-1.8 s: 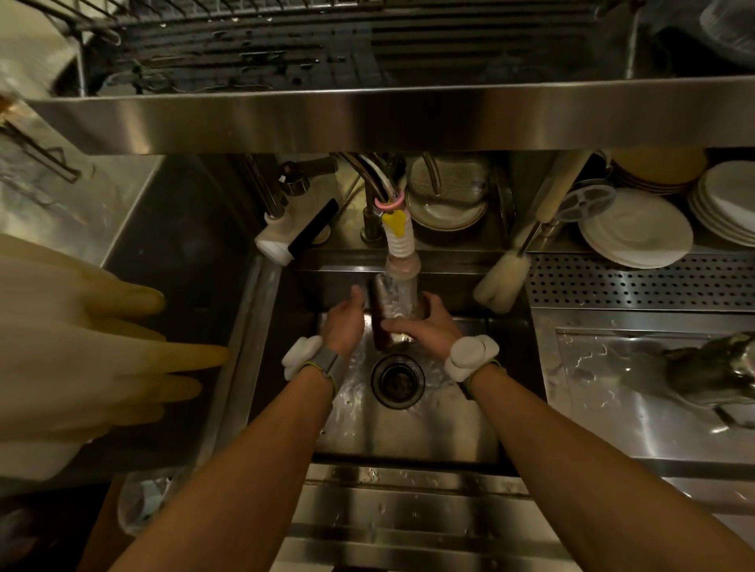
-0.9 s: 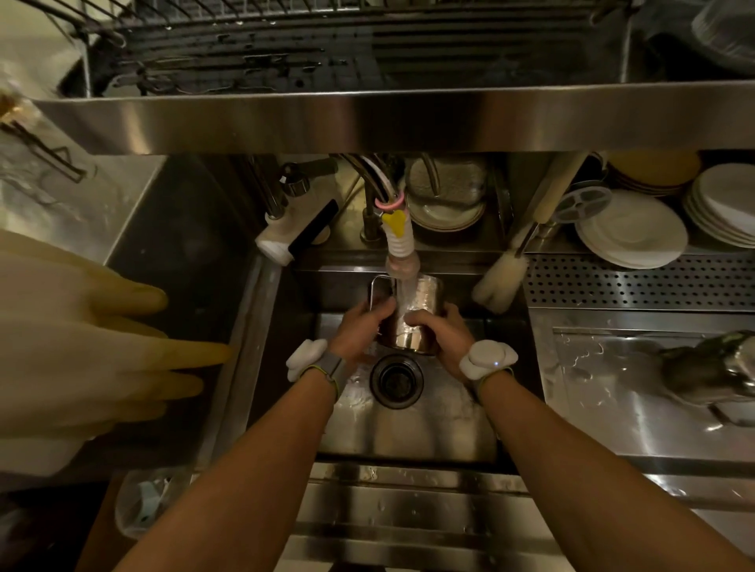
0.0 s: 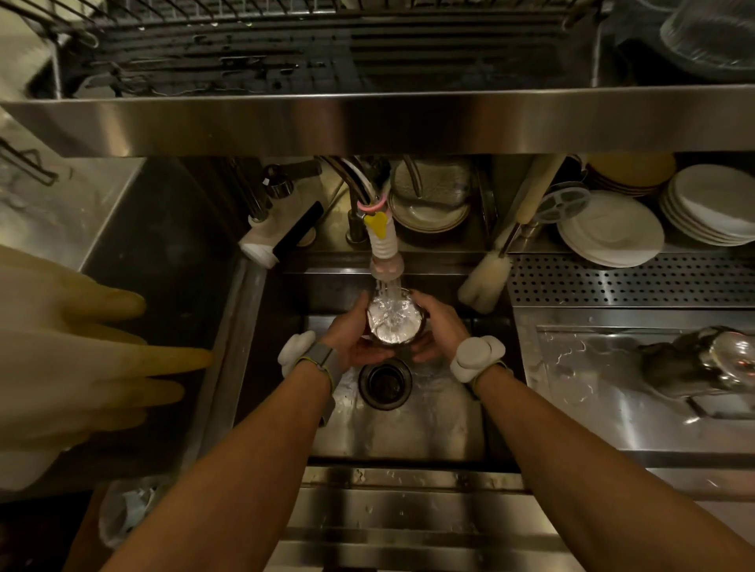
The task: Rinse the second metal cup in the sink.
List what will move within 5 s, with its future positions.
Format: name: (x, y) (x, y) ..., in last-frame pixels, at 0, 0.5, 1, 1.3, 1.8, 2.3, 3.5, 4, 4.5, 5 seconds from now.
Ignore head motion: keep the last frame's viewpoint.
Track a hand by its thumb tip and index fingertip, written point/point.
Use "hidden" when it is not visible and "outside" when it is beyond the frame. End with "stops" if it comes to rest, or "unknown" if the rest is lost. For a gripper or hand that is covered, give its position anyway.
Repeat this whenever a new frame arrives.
left hand: (369, 288)/(389, 315) (348, 289)/(369, 328) (331, 296)/(339, 333) (349, 288)/(351, 311) (375, 293)/(385, 305) (383, 295)/(388, 309) (391, 344)/(378, 293) (394, 317)/(384, 305) (411, 325)/(391, 290) (345, 293)/(347, 315)
right hand: (407, 292)/(406, 295) (361, 350)/(389, 287) (382, 340)/(413, 279) (380, 348)/(409, 291) (417, 297)/(414, 310) (415, 292)/(404, 306) (398, 277)/(401, 297) (417, 296)/(402, 305) (375, 353)/(395, 290) (367, 347)/(394, 291)

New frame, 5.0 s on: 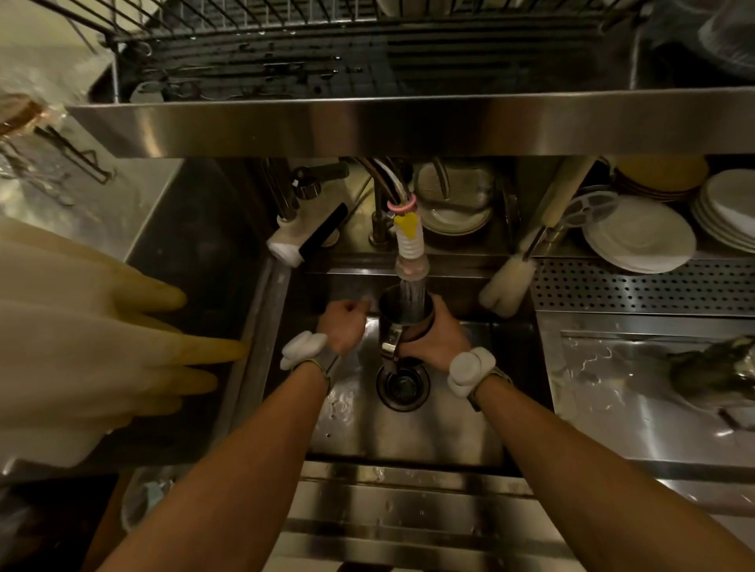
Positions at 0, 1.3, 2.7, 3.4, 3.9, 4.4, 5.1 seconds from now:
metal cup with handle: (407, 316) (413, 311) (412, 324) (418, 318) (432, 337) stops
left hand: (368, 294)/(369, 315) (369, 307)/(370, 309) (401, 285)/(413, 317) (385, 283)/(378, 306) unknown
right hand: (389, 347)/(417, 293) (398, 341)/(427, 287) (427, 287)/(419, 281) (413, 295)/(432, 287) (414, 331)/(428, 299) (418, 349)/(439, 304) (419, 348)/(432, 303)

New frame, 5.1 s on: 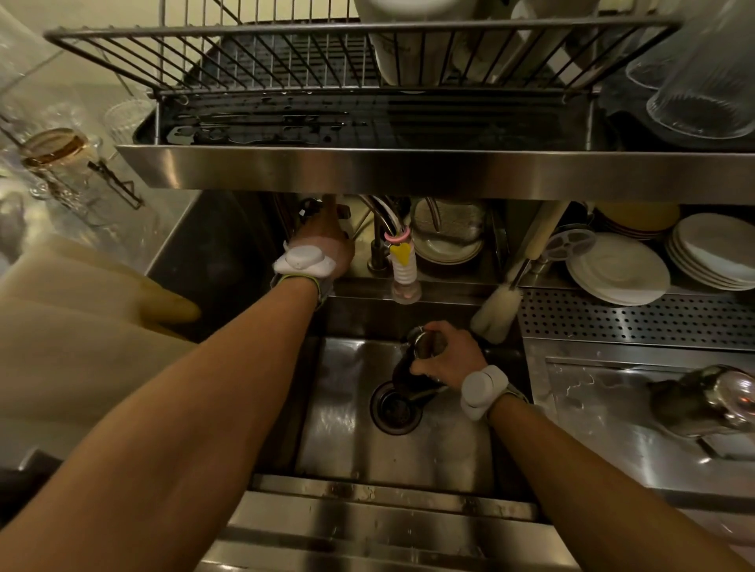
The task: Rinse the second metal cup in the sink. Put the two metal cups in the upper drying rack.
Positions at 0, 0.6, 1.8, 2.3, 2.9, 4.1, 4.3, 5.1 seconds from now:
metal cup with handle: (422, 361) (413, 373) (476, 391) (648, 433) outside (639, 407) (483, 375) (423, 389)
metal cup with handle: (703, 402) (703, 402) (703, 402) (703, 402) (711, 387) (535, 359) (396, 369) (358, 372)
left hand: (348, 240)/(335, 196) (394, 411)/(393, 349) (434, 384)/(429, 346) (621, 356)/(610, 340) outside/(744, 373) (574, 413)/(563, 330) (420, 424)/(412, 339) (371, 401)/(352, 346)
right hand: (411, 369)/(425, 327) (402, 353)/(435, 343) (475, 423)/(490, 350) (643, 455)/(647, 361) outside (625, 429)/(634, 345) (466, 407)/(486, 330) (410, 411)/(436, 362)

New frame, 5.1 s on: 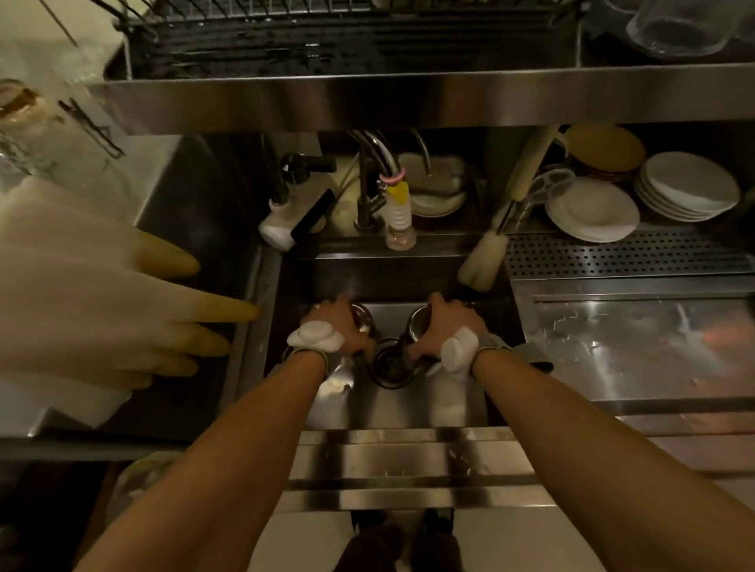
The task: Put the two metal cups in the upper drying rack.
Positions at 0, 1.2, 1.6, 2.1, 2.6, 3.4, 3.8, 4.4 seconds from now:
metal cup with handle: (421, 336) (430, 344) (429, 320) (428, 322) (443, 313) outside outside outside
metal cup with handle: (355, 329) (366, 337) (360, 318) (371, 326) (325, 288) outside outside outside
left hand: (373, 352)/(348, 303) (381, 355)/(358, 311) (379, 332)/(338, 299) (390, 355)/(362, 297) (348, 321)/(332, 250) outside outside outside
right hand: (411, 357)/(431, 310) (427, 369)/(434, 316) (421, 348)/(438, 298) (418, 351)/(428, 286) (399, 316)/(419, 258) unknown

